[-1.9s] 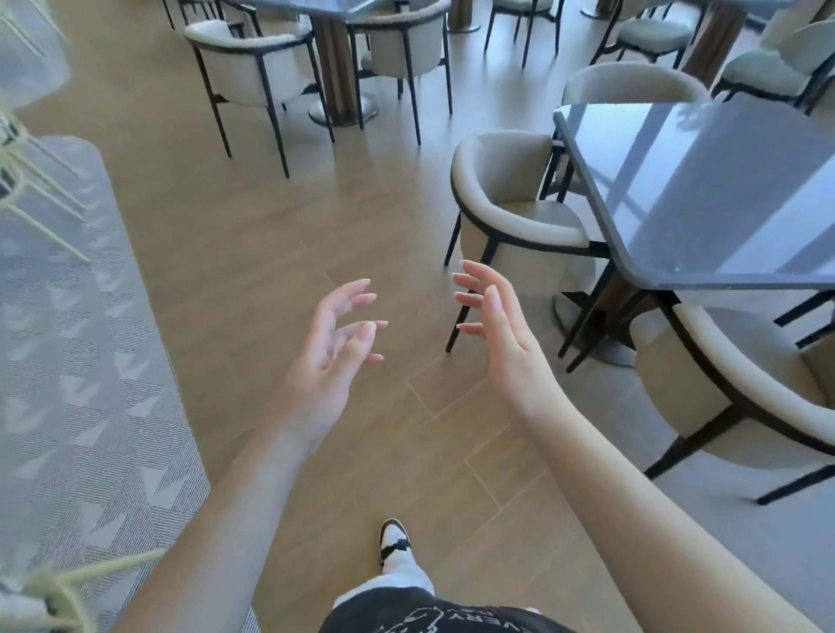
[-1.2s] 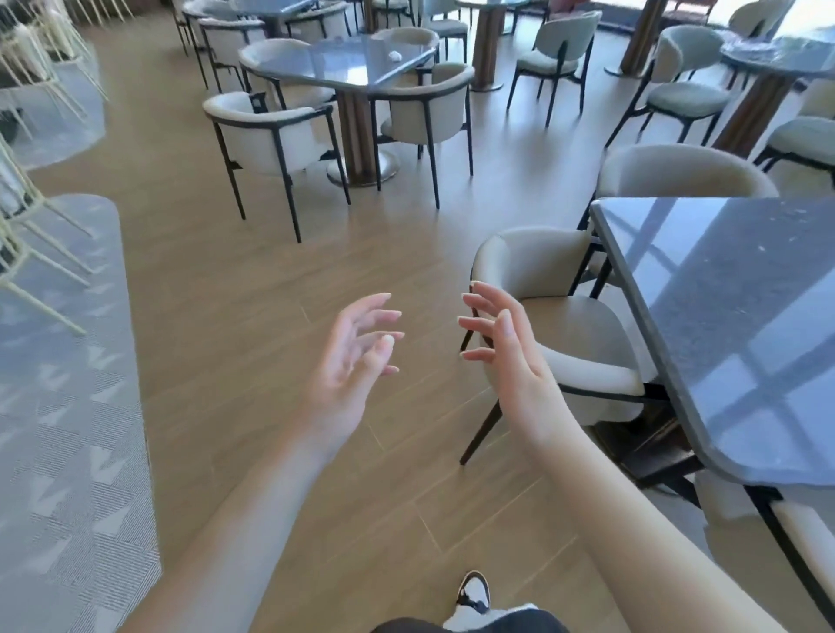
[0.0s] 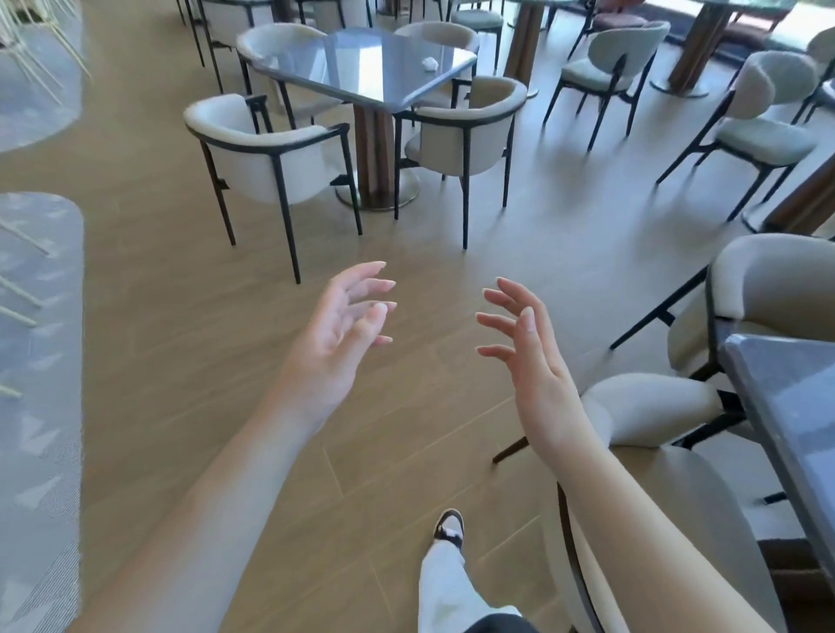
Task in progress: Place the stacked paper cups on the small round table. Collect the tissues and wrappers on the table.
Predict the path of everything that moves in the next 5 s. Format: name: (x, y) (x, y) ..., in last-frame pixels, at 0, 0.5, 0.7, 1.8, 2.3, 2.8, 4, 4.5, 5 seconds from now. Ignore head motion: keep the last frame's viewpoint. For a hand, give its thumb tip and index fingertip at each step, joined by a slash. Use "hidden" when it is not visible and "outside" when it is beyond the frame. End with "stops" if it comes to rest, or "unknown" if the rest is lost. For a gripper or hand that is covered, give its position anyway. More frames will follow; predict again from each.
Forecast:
crumpled white tissue ball: (429, 64) (429, 64) (429, 64) (429, 64) (429, 64) (429, 64) (435, 61) (432, 86) (453, 54)
left hand: (375, 305)/(385, 266) (420, 129)/(421, 113) (401, 107)/(401, 95) (429, 2)/outside outside outside (436, 51)/(437, 47) (428, 75)/(432, 73) (453, 43)/(459, 39)
right hand: (526, 306)/(496, 278) (514, 117)/(496, 105) (481, 99)/(467, 89) (461, 2)/outside outside outside outside outside outside

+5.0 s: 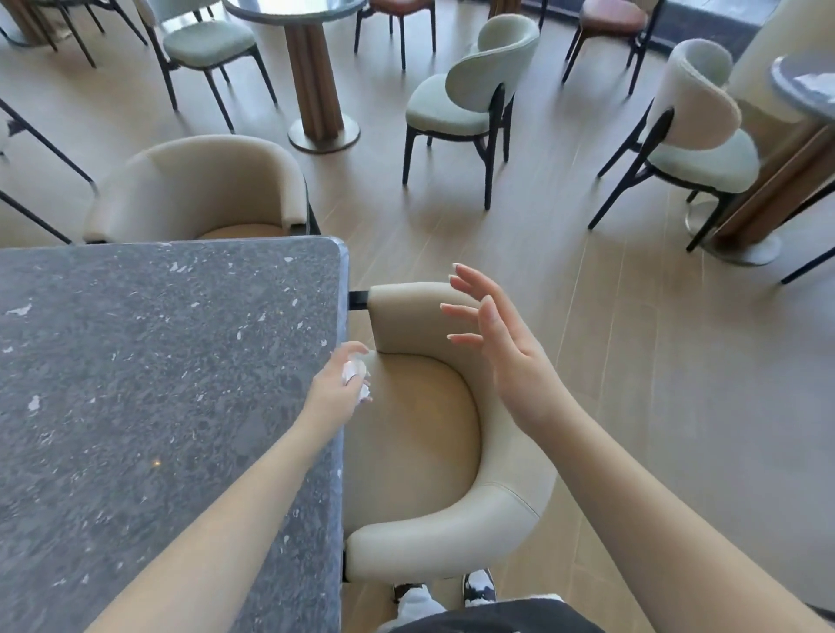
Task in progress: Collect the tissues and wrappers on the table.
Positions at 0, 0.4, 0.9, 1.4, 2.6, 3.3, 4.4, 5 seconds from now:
crumpled white tissue ball: (356, 377) (451, 389) (613, 410) outside outside outside outside outside
left hand: (353, 376)/(368, 363) (513, 304)/(480, 348) (712, 344)/(649, 374) outside outside outside outside outside
right hand: (482, 299)/(456, 271) (619, 304)/(581, 268) outside outside outside outside outside outside

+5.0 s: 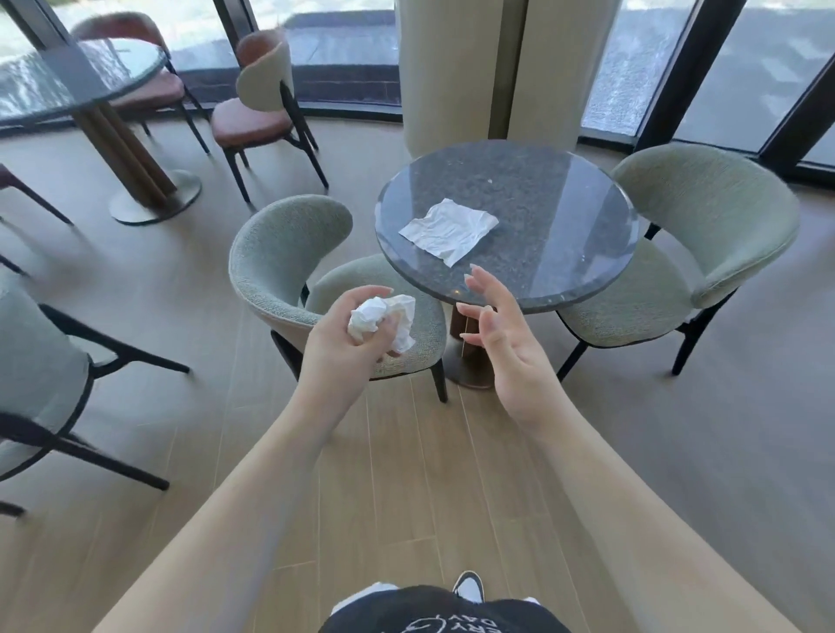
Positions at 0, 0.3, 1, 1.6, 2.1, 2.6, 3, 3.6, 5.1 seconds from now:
crumpled white tissue ball: (382, 320) (374, 258) (376, 179) (377, 177) (391, 173) (364, 165) (331, 168) (201, 220) outside
flat wrinkled white tissue: (449, 230) (449, 230) (449, 230) (449, 230) (429, 216) (372, 157) (345, 185) (246, 231) outside
left hand: (394, 313)/(391, 295) (384, 254)/(385, 244) (383, 178)/(383, 170) (381, 178)/(383, 165) (398, 173)/(395, 163) (380, 158)/(374, 160) (344, 161)/(339, 159) (217, 203)/(213, 208) outside
right hand: (483, 304)/(468, 271) (456, 229)/(449, 211) (434, 184)/(431, 179) (447, 257)/(449, 256) (438, 224)/(437, 223) (402, 151)/(388, 137) (345, 155)/(334, 144) (253, 193)/(236, 184) outside

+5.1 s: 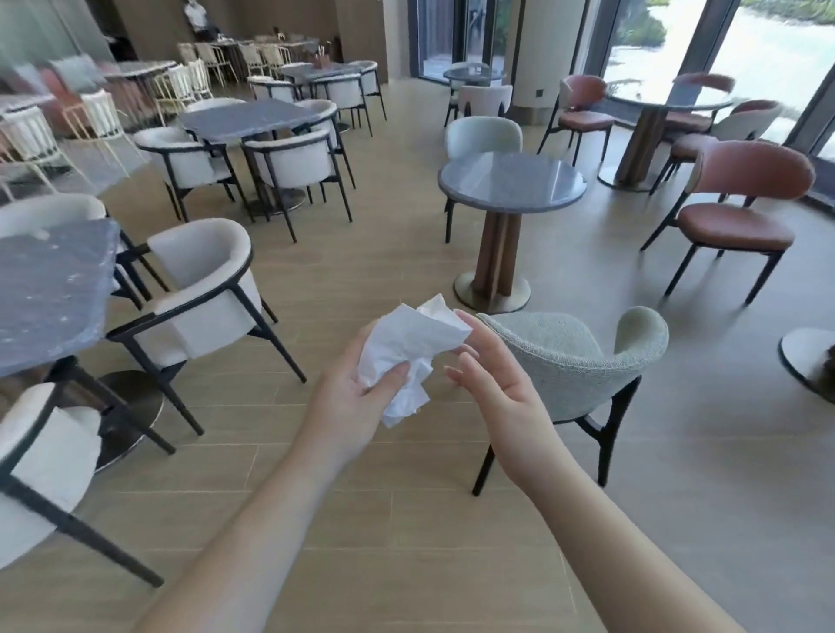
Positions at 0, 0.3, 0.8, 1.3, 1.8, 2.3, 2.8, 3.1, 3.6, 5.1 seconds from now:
crumpled white tissue ball: (407, 395) (340, 338) (304, 291) (482, 268) (724, 261) (793, 226) outside outside outside outside
flat wrinkled white tissue: (411, 339) (336, 277) (299, 233) (493, 222) (742, 225) (812, 207) outside outside outside outside
left hand: (408, 362)/(397, 314) (339, 301)/(325, 264) (307, 262)/(295, 219) (487, 241)/(485, 205) (736, 236)/(739, 209) (808, 209)/(823, 188) outside outside outside outside
right hand: (457, 357)/(450, 315) (386, 290)/(376, 250) (365, 260)/(358, 224) (553, 249)/(554, 216) outside outside outside outside outside outside

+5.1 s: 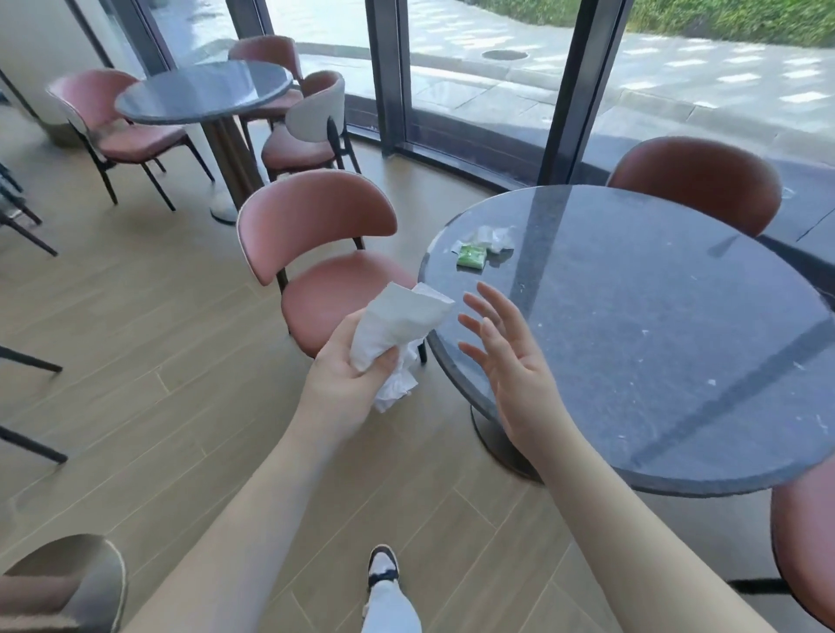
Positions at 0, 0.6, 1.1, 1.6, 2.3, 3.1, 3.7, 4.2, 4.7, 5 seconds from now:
crumpled white tissue ball: (397, 382) (387, 242) (441, 205) hidden hidden hidden hidden hidden hidden hidden
flat wrinkled white tissue: (398, 321) (396, 200) (458, 169) (482, 172) (488, 244) (471, 252) (495, 249) (496, 352) (472, 570) outside
green tissue packet wrapper: (471, 257) (471, 257) (471, 257) (471, 257) (471, 254) (488, 263) (510, 274) (487, 402) outside outside
left hand: (400, 346)/(392, 315) (396, 220)/(396, 205) (448, 181)/(451, 178) (470, 183)/(477, 174) (482, 241)/(479, 240) (471, 249)/(470, 247) (505, 242)/(524, 236) (507, 346)/(513, 355) (495, 593)/(500, 597) outside
right hand: (480, 320)/(474, 283) (446, 204)/(448, 183) (483, 166)/(487, 157) (487, 194)/(491, 180) (470, 256)/(491, 260) (488, 266)/(492, 270) (514, 281)/(520, 281) (488, 411)/(500, 414) outside outside

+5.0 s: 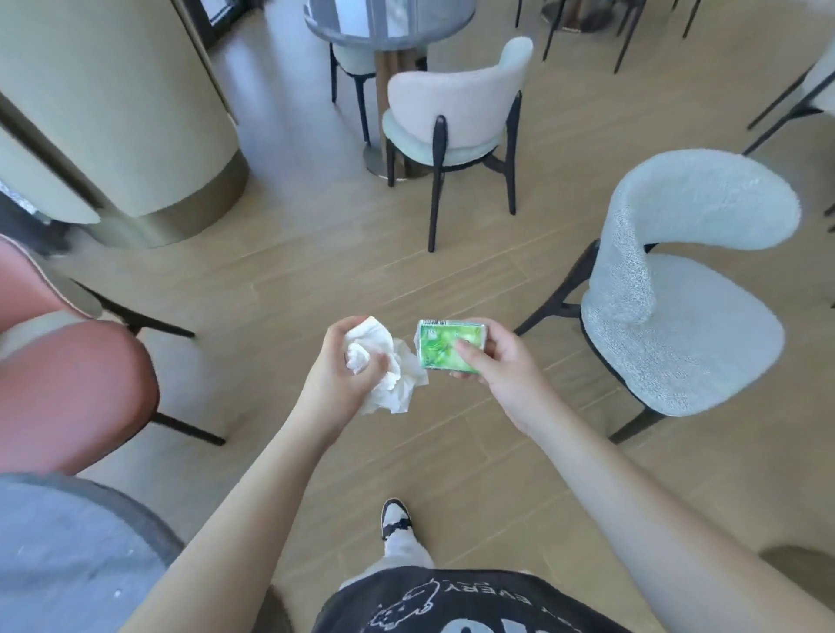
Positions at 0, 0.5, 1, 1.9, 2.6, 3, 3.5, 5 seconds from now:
flat wrinkled white tissue: (385, 368) (434, 216) (503, 126) (545, 5) outside outside outside outside
green tissue packet wrapper: (451, 346) (511, 232) (564, 136) (595, 23) outside outside outside outside
left hand: (385, 349)/(368, 318) (430, 209)/(429, 199) (501, 119)/(505, 103) (545, 3)/outside outside outside outside outside
right hand: (456, 344)/(452, 332) (512, 231)/(513, 219) (566, 135)/(568, 124) (597, 18)/(600, 8) outside outside outside outside

